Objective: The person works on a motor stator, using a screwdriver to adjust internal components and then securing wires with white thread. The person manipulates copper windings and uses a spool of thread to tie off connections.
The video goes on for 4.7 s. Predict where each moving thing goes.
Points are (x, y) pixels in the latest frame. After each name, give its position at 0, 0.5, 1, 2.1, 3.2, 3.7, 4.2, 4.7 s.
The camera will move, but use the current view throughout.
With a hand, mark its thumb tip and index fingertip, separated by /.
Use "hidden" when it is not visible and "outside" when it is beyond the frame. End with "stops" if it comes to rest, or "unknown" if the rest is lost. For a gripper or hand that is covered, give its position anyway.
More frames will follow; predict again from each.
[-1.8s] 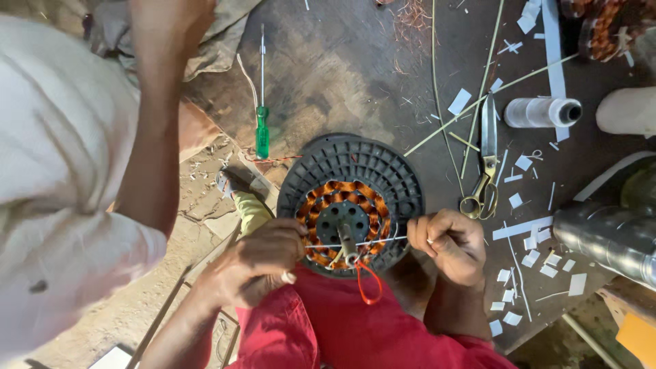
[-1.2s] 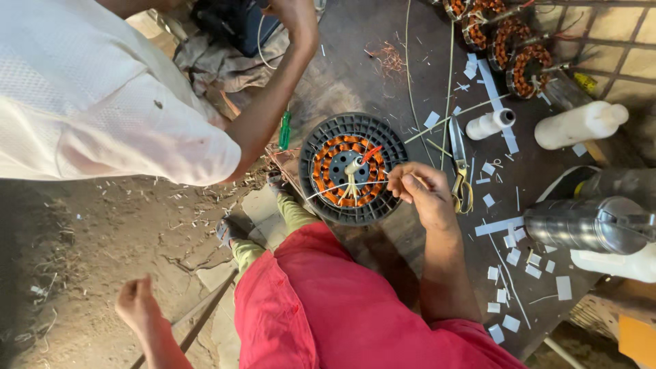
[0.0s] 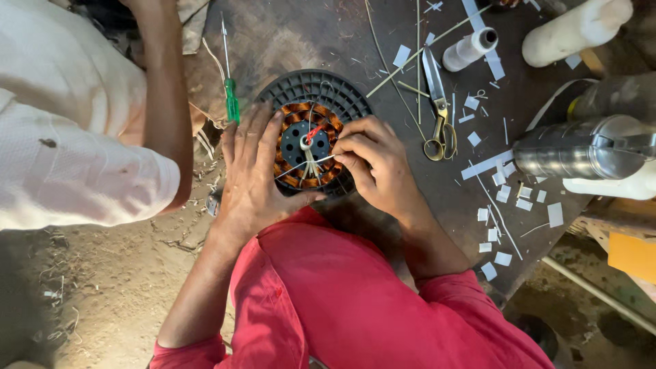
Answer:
length of white thread: (310, 162) (306, 159) (306, 160) (310, 166) (307, 209) (318, 189) (312, 162) (310, 160)
left hand: (319, 196)/(276, 114) (319, 184)/(277, 122) (321, 189)/(280, 124) (266, 227)/(266, 222) (302, 223)/(300, 217) (297, 200)/(294, 196) (317, 193)/(261, 118) (317, 192)/(267, 116)
right hand: (338, 155)/(341, 149) (326, 146)/(328, 140) (323, 153)/(324, 146) (351, 142)/(354, 123) (302, 236)/(309, 205) (330, 185)/(336, 184) (316, 156)/(321, 146) (313, 158)/(317, 149)

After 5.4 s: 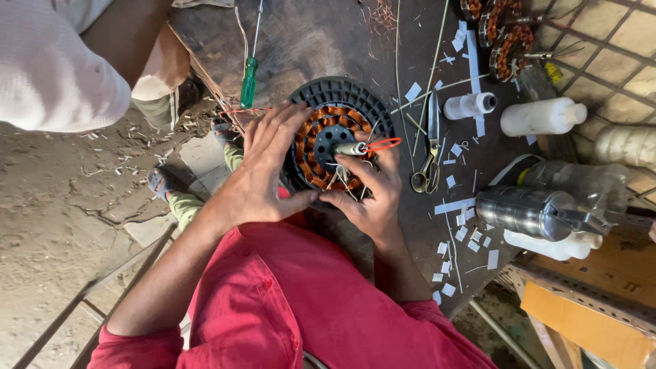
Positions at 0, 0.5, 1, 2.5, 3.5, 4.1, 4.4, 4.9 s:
motor stator with copper windings: (332, 147) (339, 153) (314, 209) (355, 237) (366, 144) (383, 159) (368, 142) (371, 155)
length of white thread: (341, 172) (357, 180) (329, 230) hidden (355, 166) (348, 177) (355, 172) (368, 162)
left hand: (316, 199)/(308, 106) (359, 130)/(357, 107) (261, 181)/(347, 116) (363, 212)/(383, 171) (408, 143)/(362, 116) (416, 154)/(401, 111) (383, 163)/(366, 159) (363, 184)/(365, 174)
right hand: (318, 198)/(339, 156) (433, 190)/(437, 175) (347, 230)/(375, 222) (335, 232)/(328, 207) (362, 168)/(346, 164) (351, 184)/(340, 179) (356, 176)/(346, 175) (366, 196)/(369, 192)

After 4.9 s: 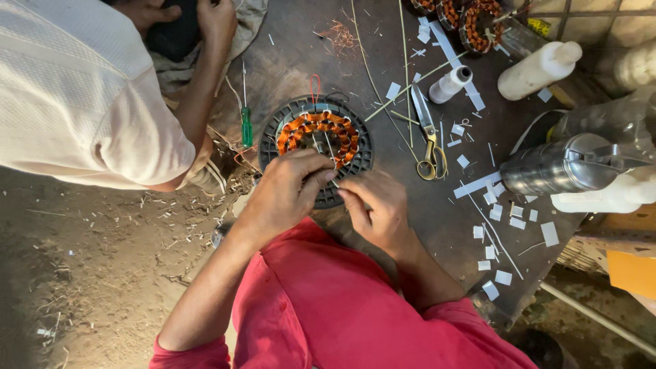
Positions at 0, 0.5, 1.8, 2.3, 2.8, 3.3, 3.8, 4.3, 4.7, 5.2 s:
motor stator with copper windings: (318, 140) (318, 140) (318, 140) (330, 136) (319, 133) (329, 140) (329, 140) (329, 140) (329, 140) (327, 152)
length of white thread: (332, 156) (323, 158) (344, 147) (368, 150) (347, 147) (322, 174) (330, 168) (331, 162) (330, 163) (326, 155)
left hand: (329, 173)/(331, 166) (316, 193)/(326, 174) (295, 188)/(297, 179) (310, 193)/(307, 191) (309, 195)/(332, 174) (315, 172)/(332, 171) (323, 173)/(335, 165) (338, 167)/(332, 163) (339, 169)/(333, 165) (299, 174)/(286, 182)
right hand: (343, 187)/(343, 182) (338, 157)/(337, 144) (452, 134)/(441, 143) (465, 126)/(448, 141) (446, 188)/(432, 187) (350, 231)/(361, 233) (346, 153)/(339, 151) (340, 173)/(347, 160) (347, 173)/(358, 174) (371, 171)/(377, 173)

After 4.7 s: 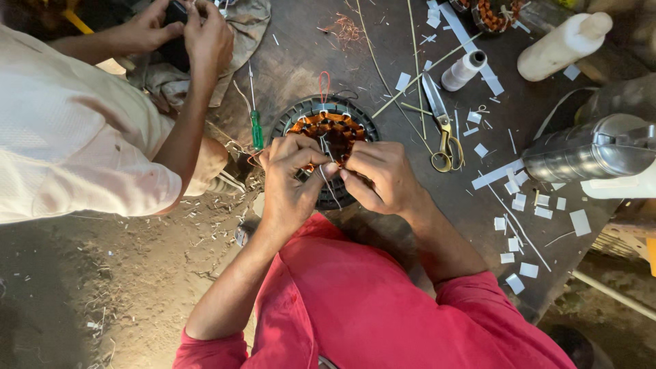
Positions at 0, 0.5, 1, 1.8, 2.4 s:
motor stator with copper windings: (326, 137) (323, 153) (331, 151) (330, 145) (331, 152)
length of white thread: (326, 164) (322, 156) (333, 160) (327, 179) (329, 185)
left hand: (337, 170)/(330, 166) (295, 179)/(283, 188) (323, 204)/(318, 196) (331, 139)/(321, 143) (340, 160)/(332, 155)
right hand: (344, 173)/(356, 174) (370, 169)/(377, 170) (362, 182)/(375, 177) (343, 248)/(345, 238) (448, 164)/(454, 145)

